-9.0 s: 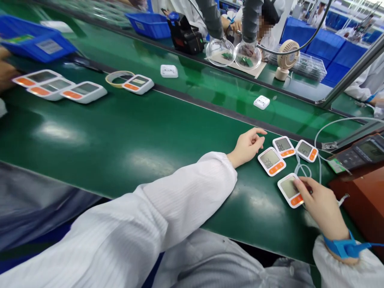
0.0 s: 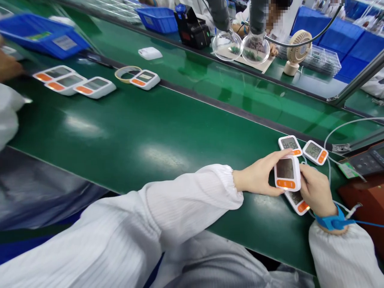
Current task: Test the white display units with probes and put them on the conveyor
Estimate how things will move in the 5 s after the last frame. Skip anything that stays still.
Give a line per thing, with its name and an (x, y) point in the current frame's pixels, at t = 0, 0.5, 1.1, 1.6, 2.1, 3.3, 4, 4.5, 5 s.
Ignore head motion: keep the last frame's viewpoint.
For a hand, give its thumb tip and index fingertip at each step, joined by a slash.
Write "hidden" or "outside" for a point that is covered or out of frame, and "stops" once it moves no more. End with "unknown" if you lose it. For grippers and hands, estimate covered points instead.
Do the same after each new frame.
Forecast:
white display unit with orange buttons: (298, 201) (298, 201) (298, 201) (297, 196) (286, 187) (248, 114) (253, 124) stops
white display unit with orange buttons: (287, 173) (288, 171) (287, 168) (262, 134) (266, 131) (269, 134) stops
white display unit with orange buttons: (290, 146) (290, 146) (290, 146) (290, 146) (290, 146) (290, 146) (283, 150) (278, 156) (241, 108)
bunch of translucent probe tubes: (314, 192) (316, 193) (315, 193) (316, 174) (316, 174) (316, 174) (316, 174) (307, 190) (291, 173)
left hand: (284, 192)/(295, 150) (294, 185)/(290, 164) (292, 181)/(287, 163) (265, 142)/(260, 131) (263, 137)/(261, 130) (252, 122)/(249, 112) (285, 160)/(288, 150) (284, 164)/(282, 157) (245, 115)/(243, 107)
right hand: (297, 172)/(288, 168) (298, 171)/(290, 172) (295, 170)/(293, 175) (286, 187)/(288, 176) (289, 177)/(293, 184) (291, 162)/(294, 155) (278, 162)/(295, 142) (287, 161)/(282, 165) (300, 156)/(302, 150)

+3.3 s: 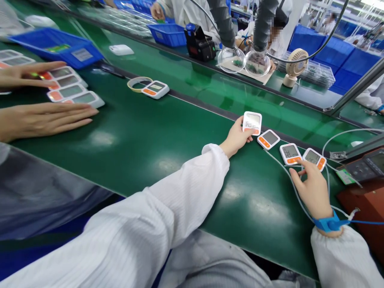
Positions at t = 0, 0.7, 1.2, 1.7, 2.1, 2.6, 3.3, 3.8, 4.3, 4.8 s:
white display unit with orange buttons: (252, 123) (257, 132) stops
white display unit with orange buttons: (290, 154) (286, 157) (282, 163) (246, 117) (244, 123) (244, 125) (244, 125) (244, 125) (244, 125) (244, 130)
white display unit with orange buttons: (314, 159) (314, 159) (314, 159) (315, 158) (313, 159) (298, 159) (283, 162) (242, 112) (230, 118) (231, 122)
bunch of translucent probe tubes: (297, 190) (297, 190) (308, 196) (293, 179) (293, 179) (293, 179) (299, 187) (288, 178) (285, 197) (287, 198)
left hand: (256, 130)/(253, 121) (288, 166)/(289, 157) (287, 170)/(284, 163) (250, 124)/(248, 116) (240, 124)/(240, 126) (291, 170)/(289, 171) (287, 176)/(285, 164) (244, 116)/(242, 112) (231, 118)/(228, 112) (245, 140)/(243, 123)
right hand: (293, 168)/(296, 162) (281, 168)/(296, 150) (289, 168)/(284, 171) (301, 162)/(303, 157) (305, 163)/(323, 150) (292, 165)/(308, 152) (291, 167)/(291, 176) (285, 165)/(287, 173) (261, 186)/(266, 192) (258, 183)/(266, 190)

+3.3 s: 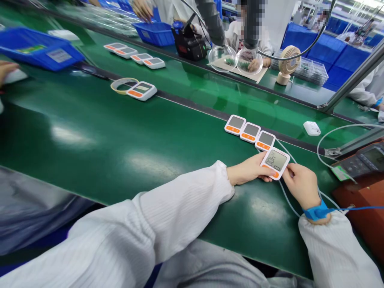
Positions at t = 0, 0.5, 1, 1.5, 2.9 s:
white display unit with orange buttons: (235, 125) (235, 125) (235, 125) (236, 131) (252, 98)
white display unit with orange buttons: (275, 162) (232, 112) (220, 119) (221, 123) (241, 94)
bunch of translucent probe tubes: (294, 186) (282, 178) (280, 197) stops
left hand: (281, 176)/(279, 163) (235, 116)/(233, 111) (223, 119)/(220, 112) (238, 140)/(236, 123) (273, 156)/(263, 137)
right hand: (285, 166)/(286, 175) (279, 164)/(282, 172) (255, 187)/(261, 193) (253, 184)/(260, 191) (251, 181)/(256, 186)

